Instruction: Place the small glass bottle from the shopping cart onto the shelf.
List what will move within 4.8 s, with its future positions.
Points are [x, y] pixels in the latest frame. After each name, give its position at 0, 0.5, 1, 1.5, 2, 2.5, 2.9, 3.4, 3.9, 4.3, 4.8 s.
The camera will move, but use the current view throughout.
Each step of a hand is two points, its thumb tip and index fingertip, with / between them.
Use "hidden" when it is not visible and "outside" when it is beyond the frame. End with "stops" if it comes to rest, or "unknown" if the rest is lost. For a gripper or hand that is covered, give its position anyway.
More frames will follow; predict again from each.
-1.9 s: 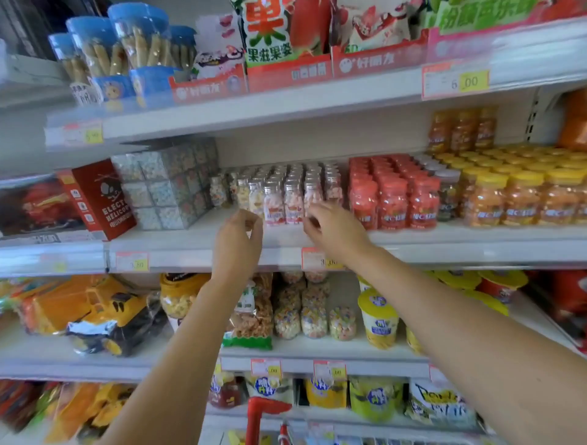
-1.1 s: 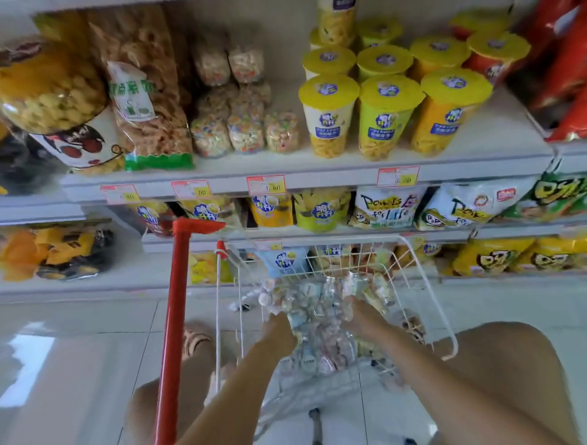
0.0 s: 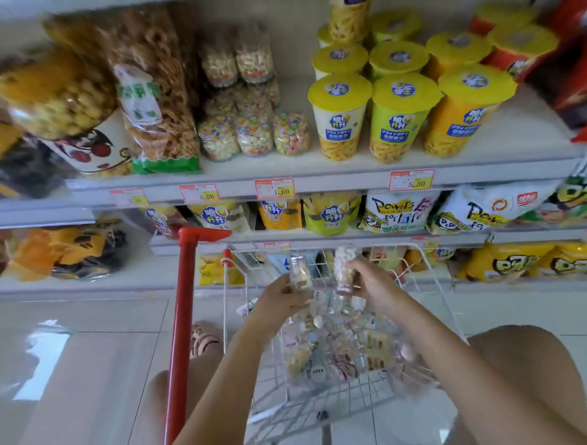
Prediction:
small glass bottle of pastel candy: [300, 274] [196, 182] outside outside outside outside outside outside outside stops
small glass bottle of white candy: [345, 269] [258, 184] hidden outside outside outside outside outside outside hidden hidden
left hand: [310, 298]/[308, 286] [169, 212]/[179, 194] outside outside outside outside outside outside [160, 160]/[148, 202] [283, 314]/[282, 302] [296, 354]/[294, 342]
right hand: [341, 265]/[342, 270] [284, 156]/[246, 154] unknown

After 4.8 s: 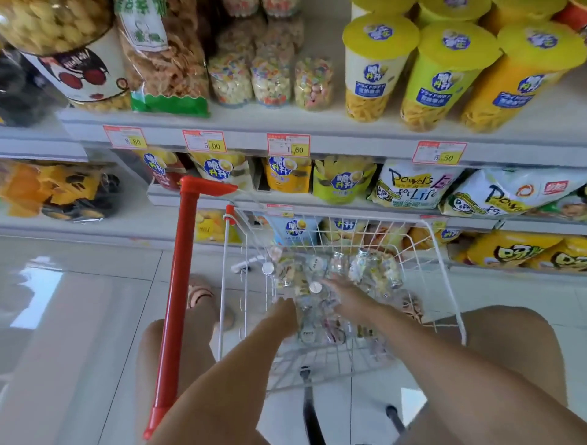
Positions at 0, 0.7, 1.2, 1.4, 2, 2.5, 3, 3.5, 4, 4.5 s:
small glass bottle of yellow candy: hidden [297, 278] [212, 194] [63, 62] outside outside outside stops
small glass bottle of yellow candy: hidden [327, 280] [330, 174] [294, 50] outside outside outside outside stops
left hand: [290, 317]/[289, 306] [299, 273]/[300, 280] [236, 201]/[244, 183] [68, 58]/[94, 26] outside outside outside outside [285, 274]/[281, 257] [278, 299]/[286, 290]
right hand: [341, 305]/[320, 277] [336, 283]/[332, 276] [322, 136]/[351, 146] outside unknown

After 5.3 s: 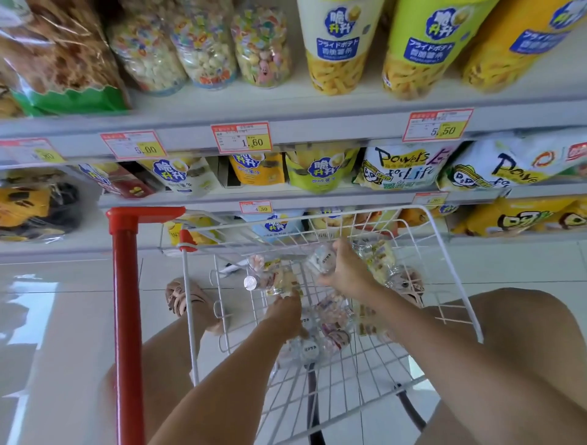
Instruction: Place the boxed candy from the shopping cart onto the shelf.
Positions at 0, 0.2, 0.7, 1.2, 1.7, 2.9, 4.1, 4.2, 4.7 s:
clear candy box with blue label: hidden hidden [303, 341] [93, 268] hidden hidden hidden hidden hidden
clear candy box with blue label: [322, 261] [343, 267] [399, 263] [356, 238] hidden hidden hidden hidden hidden
left hand: [310, 336]/[295, 293] [311, 346]/[299, 316] [323, 332]/[300, 295] [67, 373]/[132, 239] unknown
right hand: [316, 276]/[329, 249] [344, 271]/[360, 250] [395, 260]/[409, 245] [361, 370]/[347, 138] unknown

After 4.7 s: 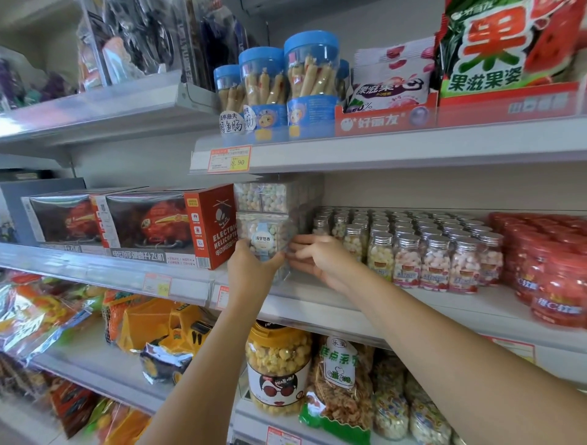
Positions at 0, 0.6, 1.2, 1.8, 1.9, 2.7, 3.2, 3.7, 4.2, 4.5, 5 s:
small glass bottle of pink candy: hidden hidden hidden hidden hidden hidden outside outside outside [425, 320] [418, 268]
small glass bottle of pink candy: hidden hidden hidden hidden hidden hidden outside outside outside outside [500, 268]
left hand: [279, 248]/[257, 241] [324, 379]/[317, 422] outside outside outside outside outside outside outside [461, 335]/[436, 337] [446, 280]/[398, 252]
right hand: [295, 259]/[289, 241] [378, 332]/[392, 343] outside outside outside outside outside outside outside outside [493, 266]/[517, 248]

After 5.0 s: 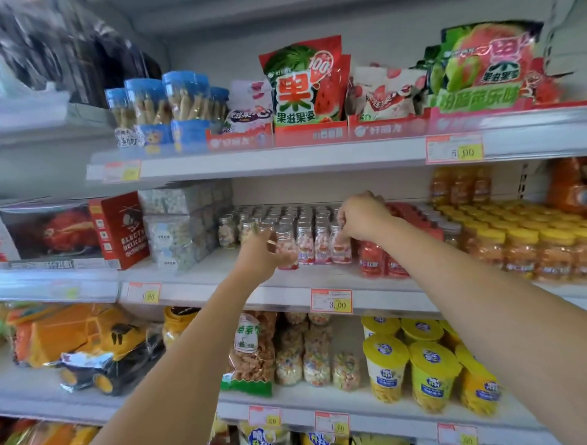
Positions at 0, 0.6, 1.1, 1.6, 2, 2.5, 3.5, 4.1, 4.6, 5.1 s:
clear candy box with pink label: hidden hidden hidden hidden hidden hidden outside outside [319, 426] [276, 344]
small glass bottle with blue label: hidden hidden hidden hidden hidden outside outside outside [421, 419] [389, 324]
left hand: [299, 254]/[274, 237] [288, 257]/[267, 237] [288, 255]/[267, 238] outside outside outside outside outside [321, 424]/[297, 393] [292, 347]/[259, 320]
right hand: [331, 241]/[347, 227] [344, 239]/[349, 223] [329, 253]/[337, 249] outside outside outside outside outside [438, 422]/[417, 390] [359, 290]/[354, 304]

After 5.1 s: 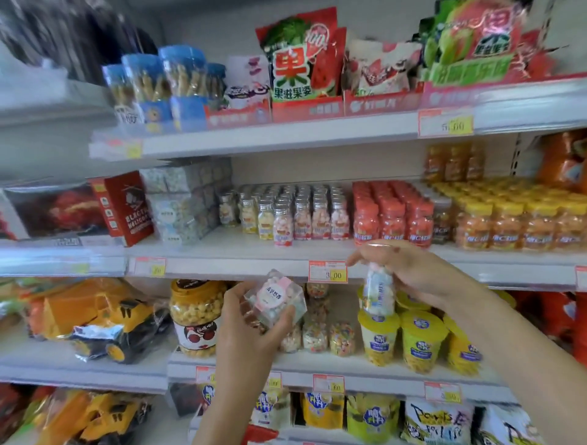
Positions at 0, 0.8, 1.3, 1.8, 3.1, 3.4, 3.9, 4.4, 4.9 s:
clear candy box with pink label: [276, 299] [188, 226] [175, 228] [123, 229] [141, 229] [144, 229] [142, 237] hidden hidden
small glass bottle with blue label: [379, 284] [241, 202] [236, 211] [240, 213] [236, 208] [236, 208] [236, 208] hidden hidden
left hand: [290, 307]/[260, 284] [208, 225]/[179, 219] [200, 229]/[172, 220] [152, 226]/[120, 222] [154, 228]/[137, 224] [138, 242]/[138, 216] [209, 339]/[208, 375] outside outside
right hand: [351, 253]/[347, 267] [241, 203]/[235, 182] [236, 203]/[234, 195] [240, 191]/[235, 184] [193, 230]/[200, 238] [193, 230]/[197, 238] [218, 282]/[221, 287] outside outside

